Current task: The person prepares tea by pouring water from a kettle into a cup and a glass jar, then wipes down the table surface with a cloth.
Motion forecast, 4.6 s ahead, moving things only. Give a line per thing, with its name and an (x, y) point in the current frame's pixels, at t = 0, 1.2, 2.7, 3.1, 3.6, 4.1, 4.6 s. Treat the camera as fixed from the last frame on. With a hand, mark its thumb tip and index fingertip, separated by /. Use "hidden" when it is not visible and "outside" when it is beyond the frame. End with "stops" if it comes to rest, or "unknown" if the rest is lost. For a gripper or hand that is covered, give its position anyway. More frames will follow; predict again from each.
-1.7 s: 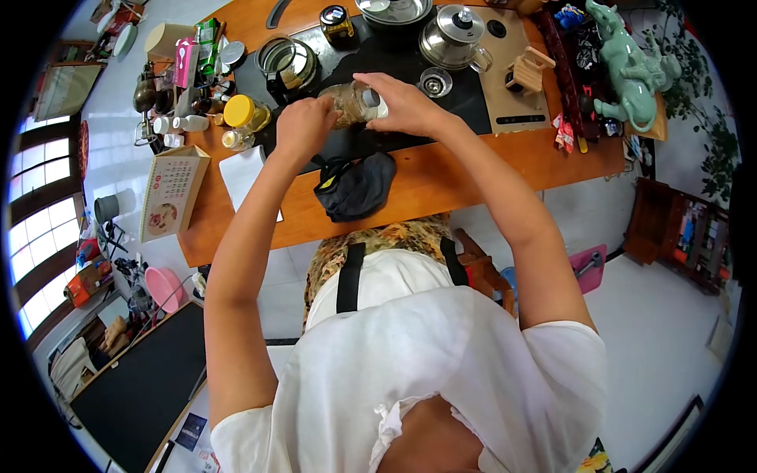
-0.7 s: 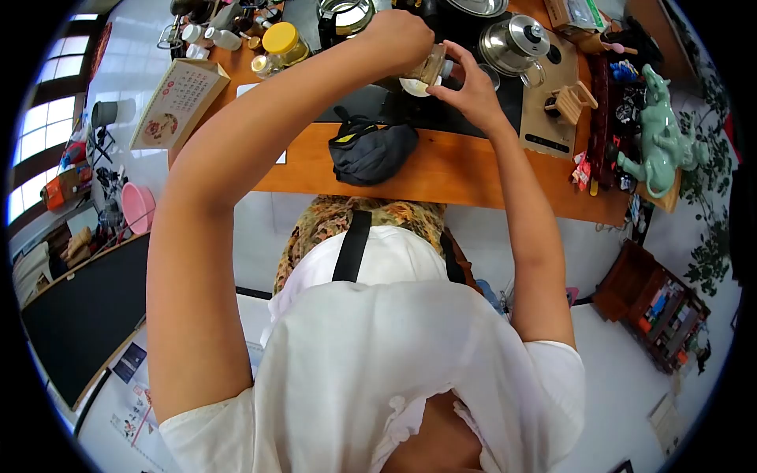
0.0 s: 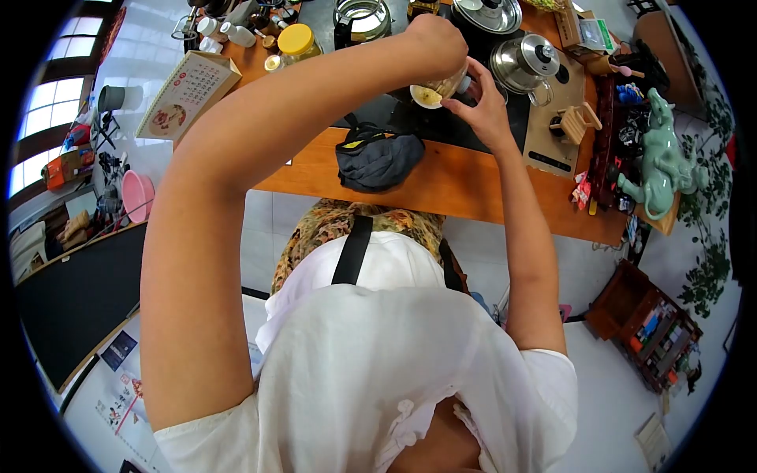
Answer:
glass teapot with tea leaves: (445, 80) (457, 86) hidden hidden (430, 84) (419, 102) (413, 96)
glass teapot lid: (466, 84) (477, 90) hidden hidden (459, 96) (441, 104) (484, 91)
left hand: (433, 65)/(436, 58) (457, 63)/(458, 53) (448, 89)/(446, 69) (439, 98)/(442, 79) (416, 83)/(409, 73) (403, 113)/(395, 112) (393, 116)/(390, 116)
right hand: (444, 101)/(464, 59) (447, 98)/(475, 59) (438, 104)/(464, 72) (434, 107)/(458, 78) (440, 116)/(472, 75) (436, 126)/(447, 74) (470, 113)/(490, 66)

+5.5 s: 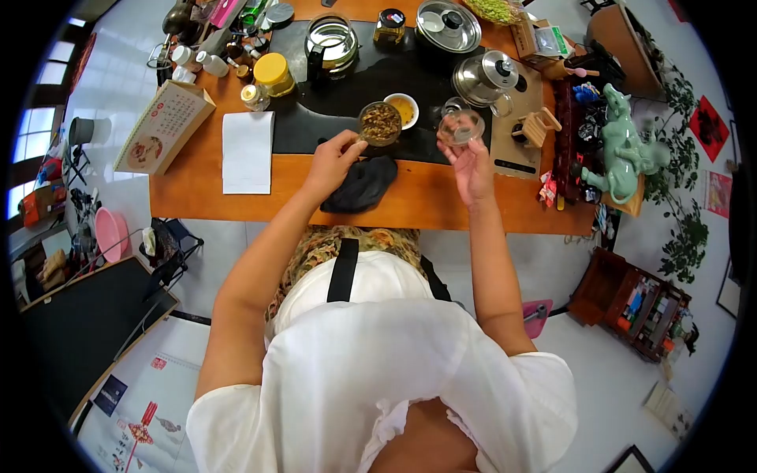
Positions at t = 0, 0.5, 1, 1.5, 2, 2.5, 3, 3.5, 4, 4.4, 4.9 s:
glass teapot with tea leaves: (380, 123) (368, 121) (353, 117) (342, 111) (363, 98) (383, 98) (382, 109) (379, 113) (368, 115) stops
glass teapot lid: (460, 128) (452, 152) (461, 150) (454, 154) stops
glass kettle with steel lid: (485, 78) (485, 78) (485, 78) (484, 78) (496, 84) (501, 105) (467, 115) (470, 106) (461, 104) (454, 107) (452, 108)
left hand: (363, 143)/(358, 145) (354, 141)/(349, 148) (339, 139)/(335, 143) (331, 134)/(329, 142) (353, 120)/(351, 129) (373, 118)/(363, 122) (368, 129)/(360, 129) (365, 130)/(356, 130) (355, 133)/(347, 132) stops
right hand: (469, 138)/(461, 116) (458, 153)/(455, 150) (479, 153)/(491, 147) (500, 94)/(496, 101) (518, 95)/(513, 104) (531, 105)/(531, 121) (483, 106)/(501, 117) (485, 93)/(506, 103) (479, 91)/(506, 99) (467, 97)/(498, 102) (465, 99)/(498, 99)

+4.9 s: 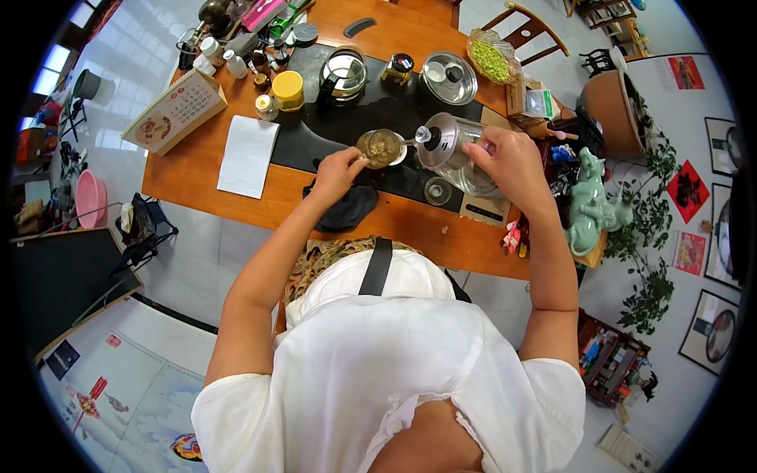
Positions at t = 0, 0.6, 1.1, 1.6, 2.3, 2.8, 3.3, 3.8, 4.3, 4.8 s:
glass teapot with tea leaves: (380, 149) (379, 150) (376, 151) (362, 148) (315, 144) stops
glass teapot lid: (438, 192) (438, 192) (438, 192) (438, 192) (438, 192) (438, 192) (438, 192) (435, 193) (345, 167) (321, 157)
glass kettle with steel lid: (458, 154) (446, 156) (436, 158) (434, 148) (481, 130) (471, 132) stops
left hand: (366, 161)/(357, 160) (363, 163)/(356, 161) (361, 164)/(354, 162) (349, 162)/(344, 160) (304, 160)/(302, 164) (302, 159)/(299, 162) (303, 160)/(301, 164) (293, 165)/(285, 160) (328, 166)/(337, 162) (316, 160)/(312, 148)
right hand: (467, 149)/(490, 153) (453, 152)/(473, 154) (444, 153)/(465, 157) (472, 141)/(474, 156) (509, 136)/(504, 144) (492, 144)/(487, 151) (484, 165)/(490, 167) (423, 202)/(447, 179) (336, 190)/(352, 143) (336, 179)/(359, 137)

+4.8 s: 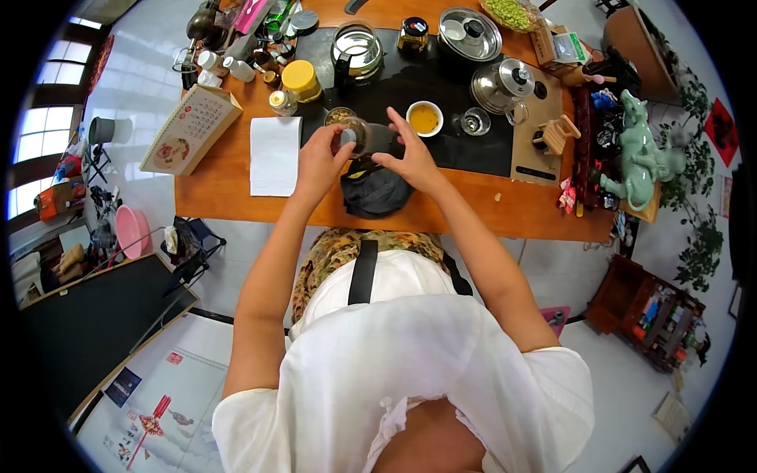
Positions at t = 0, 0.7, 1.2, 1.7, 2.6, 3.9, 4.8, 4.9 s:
glass teapot lid: (354, 138) (343, 118) stops
white ceramic teacup: (423, 118) (423, 118) (423, 118) (423, 118) (423, 118) (431, 118) (489, 132) (491, 133)
dark grey cloth: (376, 190) (376, 190) (376, 190) (376, 190) (404, 191) (446, 179) stops
left hand: (348, 143)/(341, 131) (346, 123)/(336, 110) (346, 125)/(334, 112) (350, 123)/(335, 108) (365, 137)/(358, 122) (432, 134)/(440, 91) (483, 142)/(483, 98) (476, 140)/(471, 99)
right hand: (374, 159)/(389, 109) (411, 149)/(420, 126) (407, 150)/(414, 129) (409, 153)/(414, 133) (418, 190)/(417, 180) (428, 150)/(451, 115) (472, 148)/(511, 126) (477, 149)/(514, 125)

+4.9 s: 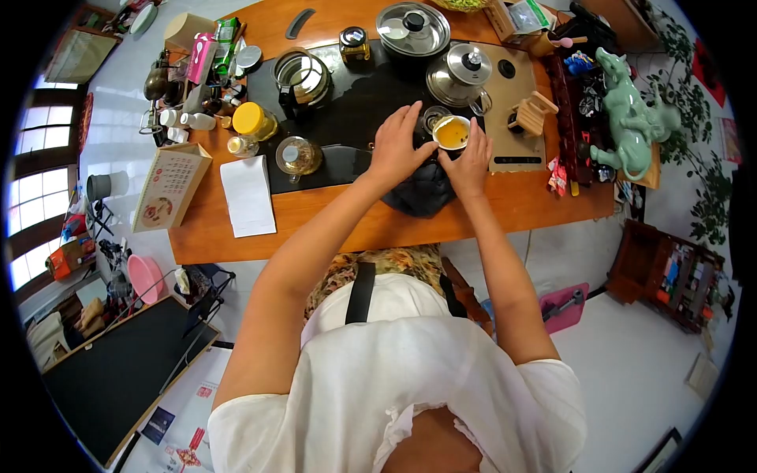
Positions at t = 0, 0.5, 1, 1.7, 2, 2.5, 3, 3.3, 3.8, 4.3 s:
glass kettle with steel lid: (459, 74) (459, 74) (459, 74) (459, 74) (459, 74) (462, 76) (502, 62) (517, 67) (522, 61) (518, 59)
white ceramic teacup: (452, 132) (449, 124) (422, 114) (356, 85) stops
left hand: (433, 146)/(418, 102) (404, 157)/(388, 126) (387, 166)/(374, 140) (346, 190)/(338, 173) (346, 190)/(340, 175) (361, 194)/(358, 179) (353, 201)/(350, 188) (353, 199)/(352, 185) (359, 199)/(355, 187) (365, 194)/(362, 182)
right hand: (441, 151)/(475, 118) (450, 140)/(461, 102) (423, 138)/(432, 92) (354, 104)/(368, 68) (429, 108)/(447, 92) (474, 97)/(478, 108) (509, 82)/(505, 91) (518, 76)/(512, 85) (522, 69)/(518, 81) (522, 72)/(520, 82)

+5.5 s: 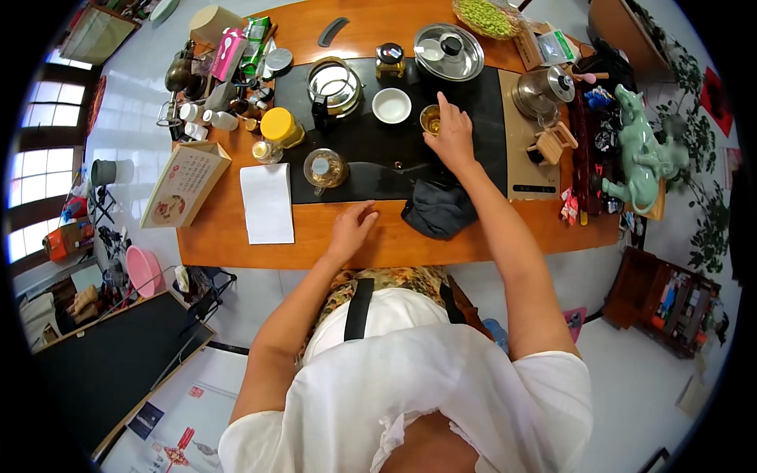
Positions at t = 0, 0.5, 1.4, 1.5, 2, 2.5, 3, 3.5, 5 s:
white ceramic teacup: (392, 105) (392, 105) (392, 105) (392, 105) (392, 105) (392, 105) (391, 106) (389, 103) (425, 91)
small clear glass cup: (433, 119) (392, 103) (493, 86) (488, 89) stops
dark grey cloth: (440, 209) (440, 209) (440, 209) (440, 209) (441, 210) (465, 136) (444, 145) (437, 125) (467, 174)
left hand: (375, 215)/(372, 203) (360, 217)/(356, 205) (349, 224)/(345, 213) (351, 225)/(348, 214) (355, 220)/(352, 209) (365, 218)/(363, 208) (405, 130)/(389, 97) (401, 116)/(396, 77) (416, 122)/(408, 91)
right hand: (429, 133)/(440, 94) (402, 101)/(392, 81) (482, 90)/(510, 72) (478, 90)/(505, 74) (434, 228)/(432, 206) (451, 133)/(465, 114) (447, 153)/(442, 136) (411, 119)/(410, 98) (452, 184)/(452, 162)

